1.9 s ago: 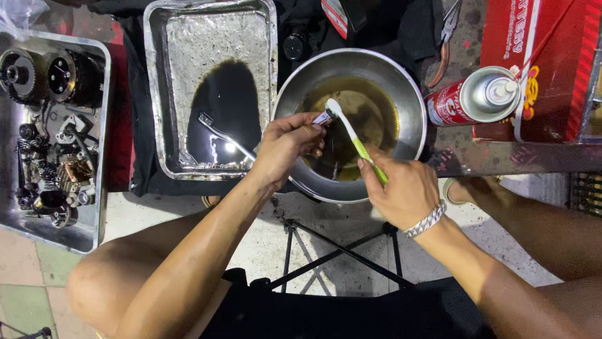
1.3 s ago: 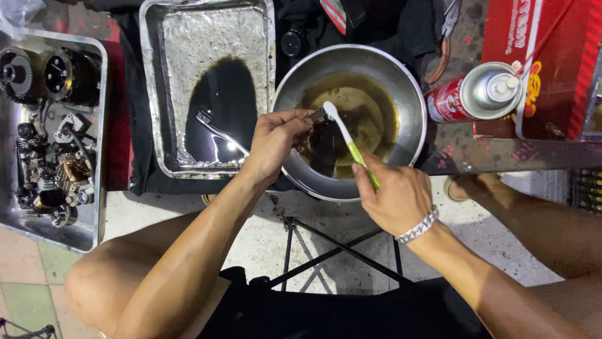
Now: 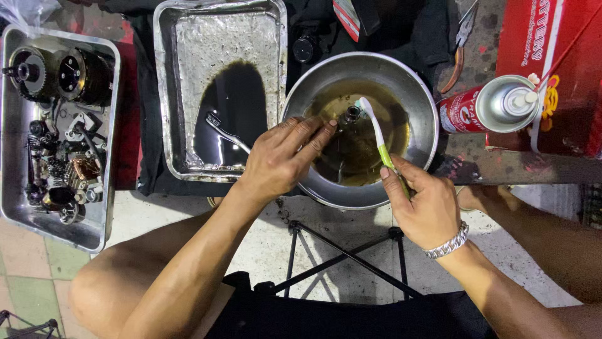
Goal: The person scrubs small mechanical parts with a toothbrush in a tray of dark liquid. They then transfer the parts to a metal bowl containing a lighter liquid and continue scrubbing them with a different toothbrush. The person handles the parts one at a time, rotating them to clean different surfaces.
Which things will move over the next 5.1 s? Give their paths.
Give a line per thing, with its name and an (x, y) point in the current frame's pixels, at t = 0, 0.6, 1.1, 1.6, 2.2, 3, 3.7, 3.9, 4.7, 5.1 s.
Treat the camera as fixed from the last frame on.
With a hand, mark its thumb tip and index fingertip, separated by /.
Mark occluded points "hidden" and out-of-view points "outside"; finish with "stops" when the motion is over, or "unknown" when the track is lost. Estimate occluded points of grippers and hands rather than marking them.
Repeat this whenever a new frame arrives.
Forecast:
green and white toothbrush: (382, 146) (376, 148) (368, 153) (378, 182) (350, 136) (368, 136) (193, 128) (190, 164) (179, 178) (180, 179)
small cylindrical metal part: (351, 115) (348, 130) (334, 109) (486, 82) (316, 109) hidden hidden hidden (109, 197) hidden
left hand: (311, 147)/(333, 124) (310, 154)/(333, 132) (330, 122)/(331, 119) (516, 48)/(499, 43) (315, 109)/(321, 101) (313, 142)/(316, 129) (133, 179)/(133, 169) (107, 215)/(115, 199) (112, 195)/(109, 193) (123, 180)/(120, 180)
right hand: (384, 172)/(391, 156) (379, 173)/(387, 159) (362, 171)/(365, 165) (342, 174)/(342, 170) (357, 155)/(361, 146) (362, 156)/(365, 153) (229, 181)/(234, 158) (201, 182)/(205, 177) (182, 192)/(192, 191) (183, 194)/(193, 192)

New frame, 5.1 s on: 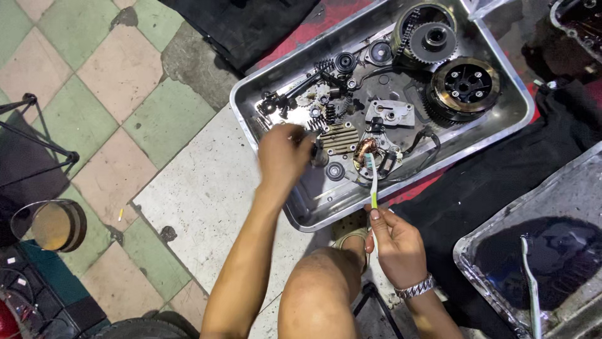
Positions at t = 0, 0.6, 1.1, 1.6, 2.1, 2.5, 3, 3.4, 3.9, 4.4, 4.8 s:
green and white toothbrush: (373, 196) (387, 193) (390, 192) (446, 240) outside outside outside outside stops
white toothbrush with blackened bristles: (531, 285) (531, 285) (531, 285) (531, 285) (531, 285) (531, 285) (531, 285) (518, 274) (514, 238) (520, 280) (549, 324)
round dark metal cover: (379, 53) (379, 53) (383, 43) (565, 142) hidden hidden outside hidden hidden hidden outside
left hand: (314, 134)/(305, 128) (383, 57)/(375, 31) (377, 62)/(364, 28) (379, 97)/(389, 85) outside (519, 304)/(562, 310) (467, 259)/(481, 254) (495, 220)/(499, 216) (503, 209)/(509, 207) (459, 239)/(471, 224) (454, 241)/(460, 226)
right hand: (372, 215)/(362, 211) (384, 211)/(375, 205) (386, 210)/(377, 206) (440, 260)/(428, 247) outside outside outside/(566, 326) (502, 270)/(517, 268) (510, 249)/(517, 245) (509, 290)/(520, 264) (507, 333)/(519, 307)

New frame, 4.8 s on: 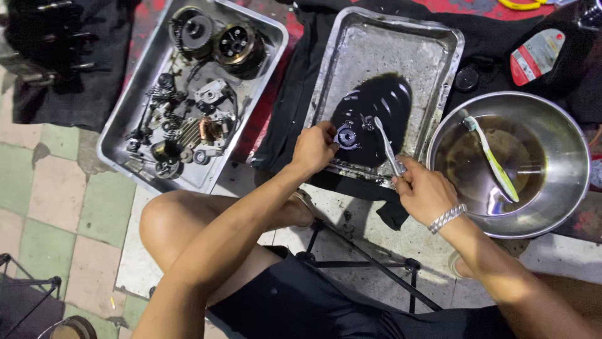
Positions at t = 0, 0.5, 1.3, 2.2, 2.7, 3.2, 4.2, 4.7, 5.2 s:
white toothbrush with blackened bristles: (388, 151) (381, 149) (376, 158) (375, 152) (383, 165) (372, 157) (379, 163) (369, 156) (373, 155)
left hand: (336, 146)/(333, 133) (348, 152)/(345, 126) (353, 153)/(351, 134) (348, 153)/(352, 128) (351, 154)/(357, 125) stops
right hand: (396, 181)/(397, 158) (392, 177)/(391, 157) (394, 189)/(386, 162) (398, 190)/(389, 160) (400, 194)/(392, 169) (387, 182)/(378, 163) (407, 188)/(389, 167) (392, 182)/(377, 161) (397, 181)/(379, 162)

